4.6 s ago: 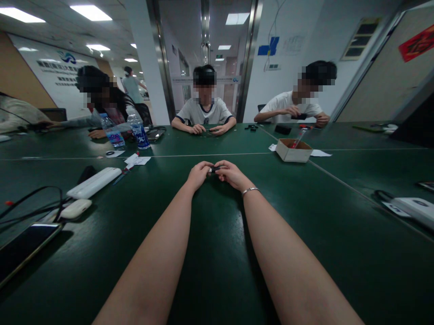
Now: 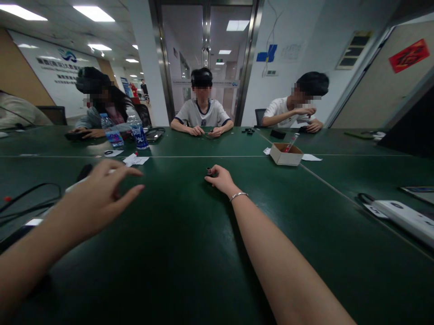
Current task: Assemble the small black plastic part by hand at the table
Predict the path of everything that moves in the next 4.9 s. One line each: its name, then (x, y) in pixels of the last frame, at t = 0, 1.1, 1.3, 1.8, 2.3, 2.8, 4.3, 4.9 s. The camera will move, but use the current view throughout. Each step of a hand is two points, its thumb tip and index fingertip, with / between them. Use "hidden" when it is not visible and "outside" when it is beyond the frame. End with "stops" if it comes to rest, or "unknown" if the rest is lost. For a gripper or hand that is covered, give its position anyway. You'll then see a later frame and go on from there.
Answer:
right hand: (204, 178)/(209, 176) (211, 171)/(212, 168) stops

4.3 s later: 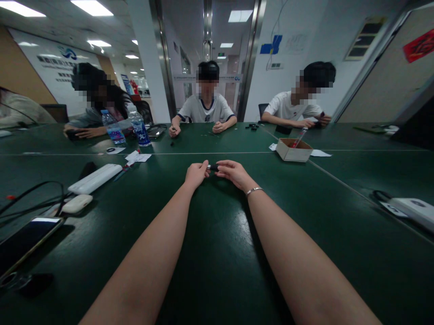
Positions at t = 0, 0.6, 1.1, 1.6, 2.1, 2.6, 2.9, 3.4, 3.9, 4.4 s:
left hand: (208, 160)/(209, 172) (212, 163)/(211, 173) (210, 165)/(210, 164) stops

